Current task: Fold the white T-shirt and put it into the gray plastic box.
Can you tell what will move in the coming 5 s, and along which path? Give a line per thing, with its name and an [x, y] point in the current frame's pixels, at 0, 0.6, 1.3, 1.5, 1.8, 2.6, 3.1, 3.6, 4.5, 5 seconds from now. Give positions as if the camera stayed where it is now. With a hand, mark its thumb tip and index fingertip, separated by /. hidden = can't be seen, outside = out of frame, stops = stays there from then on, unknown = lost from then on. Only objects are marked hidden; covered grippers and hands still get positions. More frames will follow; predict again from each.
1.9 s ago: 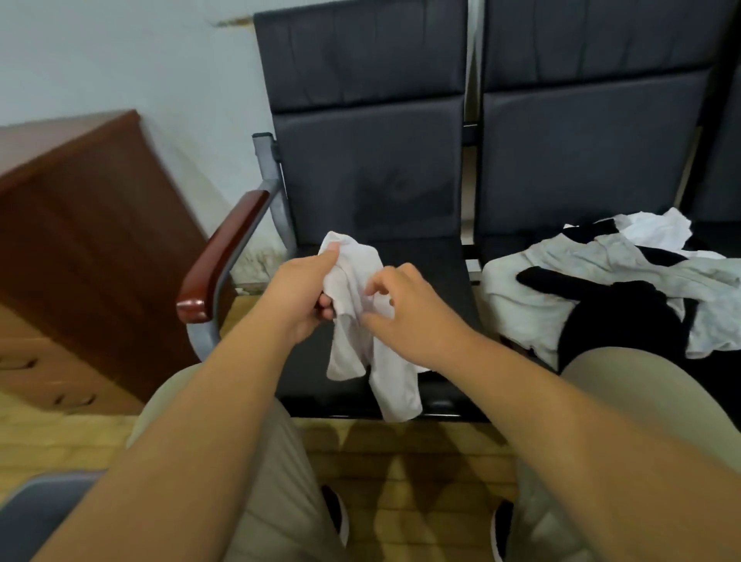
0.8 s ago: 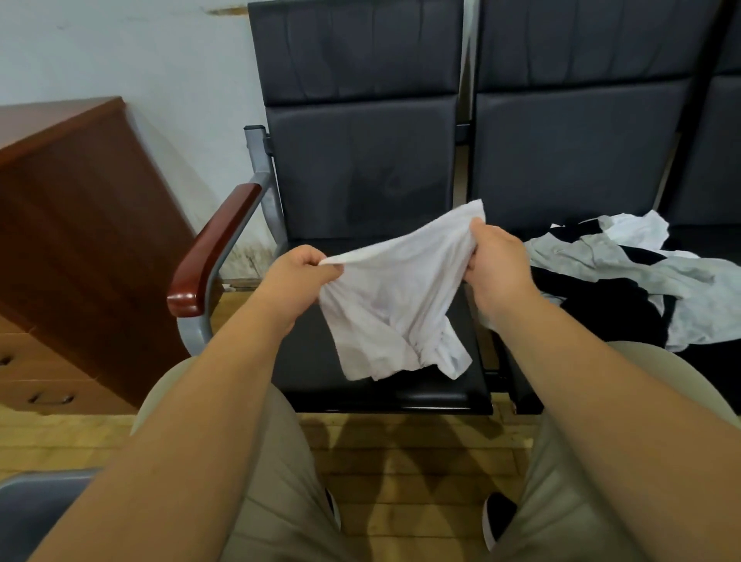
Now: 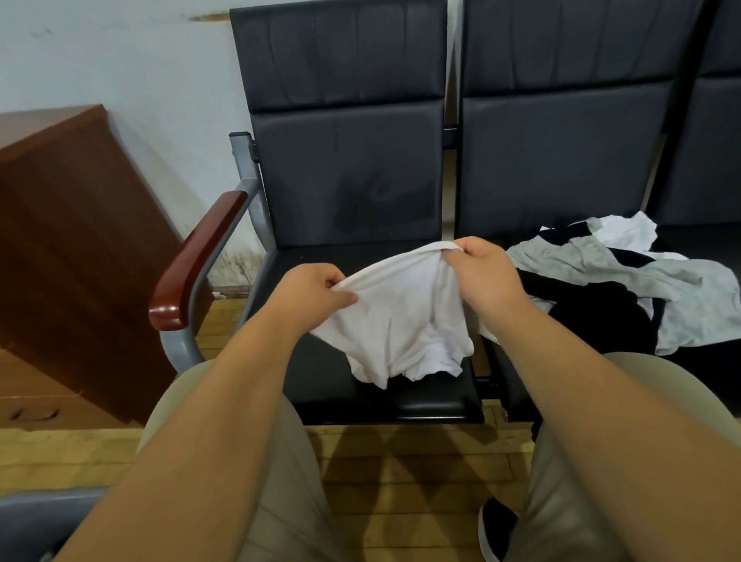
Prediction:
white sleeveless T-shirt: [403, 315] [406, 327] [406, 322] [406, 319] [419, 304] [414, 324] [417, 307] [380, 413] [359, 363] [351, 328]
left hand: [357, 296]/[348, 294] [372, 300]/[367, 285] [398, 278]/[393, 273] [399, 283]/[392, 276] [380, 333]/[368, 313] [409, 291]/[392, 268] [374, 269]/[388, 268] [345, 329]/[349, 337] [233, 275]/[240, 286] [233, 201]/[228, 216]
right hand: [451, 247]/[439, 252] [404, 272]/[403, 275] [398, 270]/[393, 273] [403, 268]/[414, 265] [447, 229]/[455, 208] [403, 262]/[406, 256] [444, 236]/[441, 233] [400, 337]/[395, 333] [484, 241]/[476, 240] [488, 180]/[485, 181]

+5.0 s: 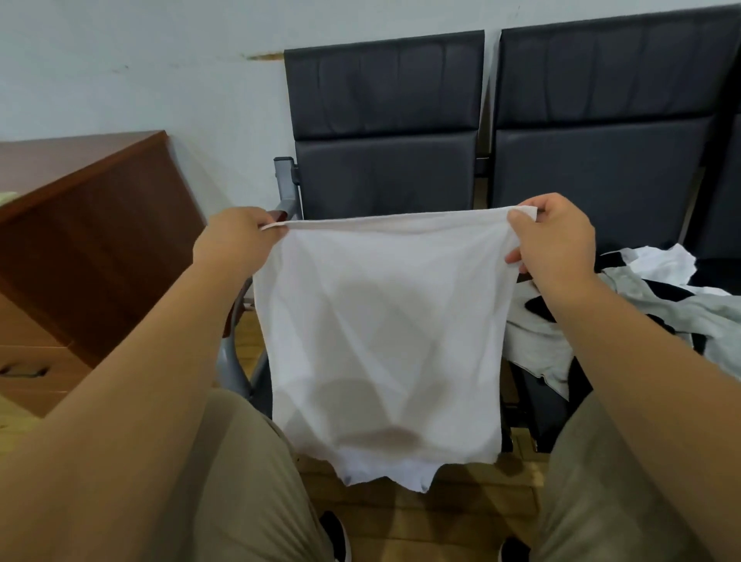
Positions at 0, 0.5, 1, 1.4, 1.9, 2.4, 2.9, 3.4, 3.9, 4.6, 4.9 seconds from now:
white sleeveless T-shirt: [386, 345] [389, 368] [390, 375] [388, 374] [390, 369] [392, 363] [388, 359] [388, 356] [385, 354] [381, 370] [381, 370]
left hand: [283, 223]/[278, 236] [307, 274]/[310, 279] [311, 289]/[309, 276] [355, 334]/[347, 312] [358, 320]/[347, 299] [358, 310]/[347, 289] [356, 334]/[347, 301] [356, 326]/[348, 292] [346, 321]/[334, 291] [333, 383]/[330, 391] [320, 445]/[316, 451]
right hand: [524, 212]/[521, 212] [473, 262]/[470, 258] [460, 287]/[459, 290] [427, 333]/[427, 310] [425, 325]/[425, 301] [424, 314]/[427, 291] [405, 330]/[410, 302] [404, 320]/[410, 294] [403, 317]/[411, 296] [415, 355]/[414, 363] [420, 437]/[423, 454]

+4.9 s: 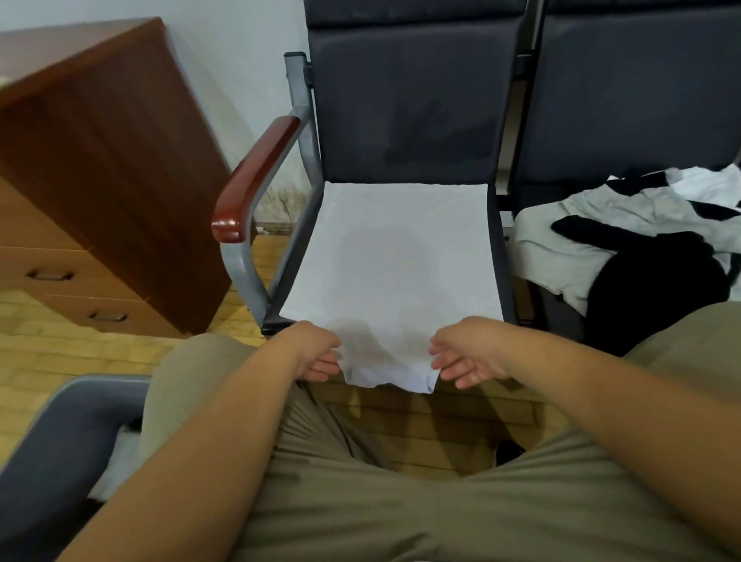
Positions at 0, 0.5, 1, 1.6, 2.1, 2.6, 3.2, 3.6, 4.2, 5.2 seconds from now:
white sleeveless T-shirt: [397, 276] [399, 280] [396, 280] [400, 277] [401, 263] [399, 263] [405, 253] [411, 226] [400, 228] [400, 228]
left hand: [337, 347]/[332, 353] [343, 360]/[335, 357] [356, 373]/[345, 368] [343, 319]/[328, 325] [364, 301]/[347, 298] [369, 326]/[349, 328] [368, 213]/[351, 215] [369, 164]/[361, 165] [364, 156]/[363, 178] [373, 221]/[373, 226]
right hand: [434, 342]/[436, 358] [431, 381]/[436, 369] [424, 382]/[441, 390] [442, 324]/[446, 331] [433, 299]/[445, 296] [441, 336]/[452, 333] [449, 216]/[449, 216] [437, 159]/[441, 161] [440, 171]/[438, 179] [472, 236]/[472, 239]

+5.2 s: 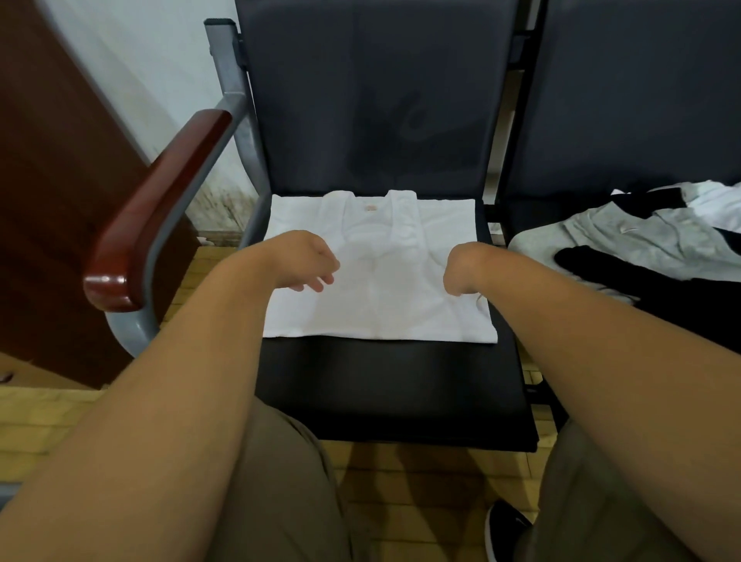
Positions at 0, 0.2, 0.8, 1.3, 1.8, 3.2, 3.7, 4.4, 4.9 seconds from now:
white sleeveless T-shirt: [377, 269] [377, 269] [377, 269] [377, 269] [342, 276] [395, 271] [407, 265] [400, 260] [398, 237]
left hand: [334, 265]/[335, 269] [296, 285]/[286, 266] [273, 299]/[266, 278] [267, 313]/[243, 295] [259, 308]/[251, 300] [369, 304]/[359, 303] [398, 295]/[388, 298] [482, 336]/[485, 330] [450, 291]/[469, 291]
right hand: [464, 280]/[465, 285] [452, 277]/[449, 262] [386, 293]/[388, 296] [357, 286]/[362, 292] [297, 245]/[303, 251] [369, 195]/[369, 204] [426, 183]/[408, 184] [471, 209]/[461, 205] [446, 184]/[438, 165]

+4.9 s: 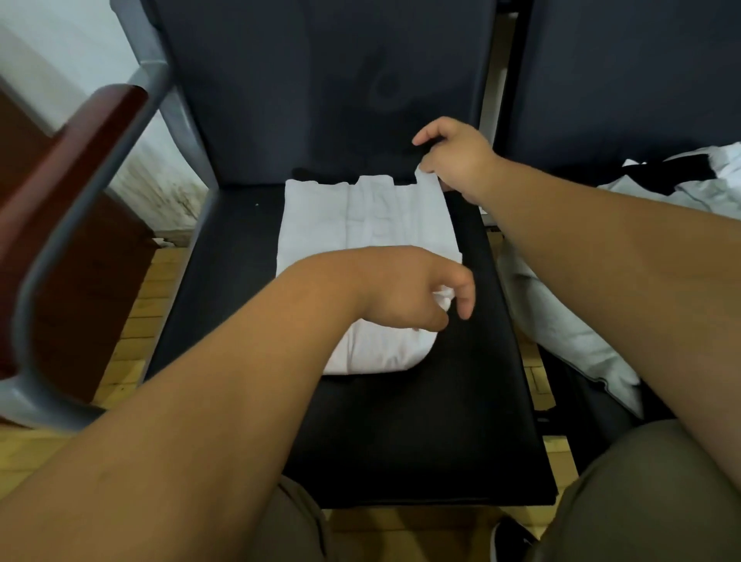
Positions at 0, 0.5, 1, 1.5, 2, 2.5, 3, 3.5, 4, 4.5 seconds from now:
white sleeveless T-shirt: [368, 243] [324, 276] [317, 279] [317, 279] [327, 273] [335, 305] [353, 356] [361, 362] [362, 350] [361, 355]
left hand: [438, 316]/[463, 314] [333, 339]/[315, 342] [291, 352]/[269, 361] [314, 377]/[323, 348] [333, 352]/[331, 334] [347, 324]/[334, 316] [294, 396]/[287, 378] [301, 305]/[314, 305] [314, 305]/[310, 302] [324, 326]/[318, 301]
right hand: [427, 167]/[416, 143] [333, 172]/[315, 143] [320, 180]/[297, 170] [373, 262]/[374, 263] [415, 347]/[404, 331] [381, 296]/[382, 300] [408, 380]/[417, 380] [394, 304]/[392, 303] [388, 298]/[388, 287] [396, 313]/[398, 303]

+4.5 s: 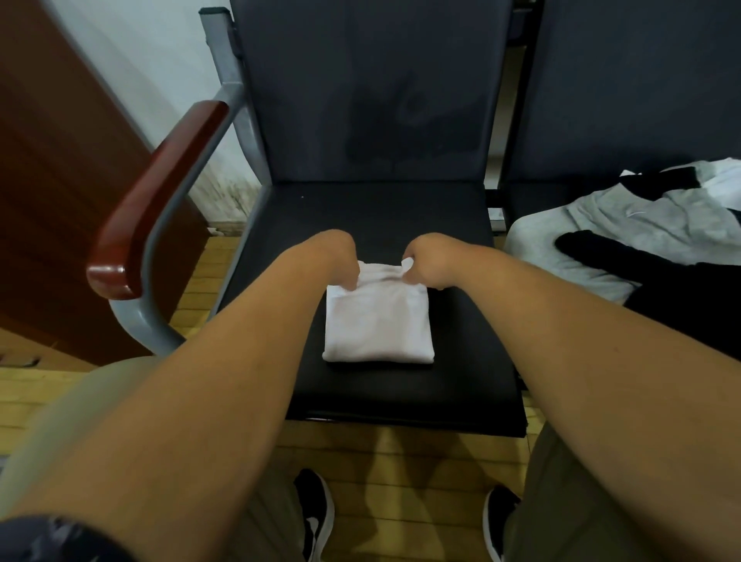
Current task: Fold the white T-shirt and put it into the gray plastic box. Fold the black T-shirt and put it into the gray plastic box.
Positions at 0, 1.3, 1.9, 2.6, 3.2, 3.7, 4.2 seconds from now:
white sleeveless T-shirt: [379, 315] outside outside outside outside outside hidden
left hand: [351, 287]/[347, 270] outside outside outside outside [142, 300]/[153, 310] [543, 235]/[549, 251]
right hand: [408, 282]/[411, 276] outside outside outside/[2, 513] outside/[21, 478] [214, 276]/[222, 290] [589, 263]/[572, 273]

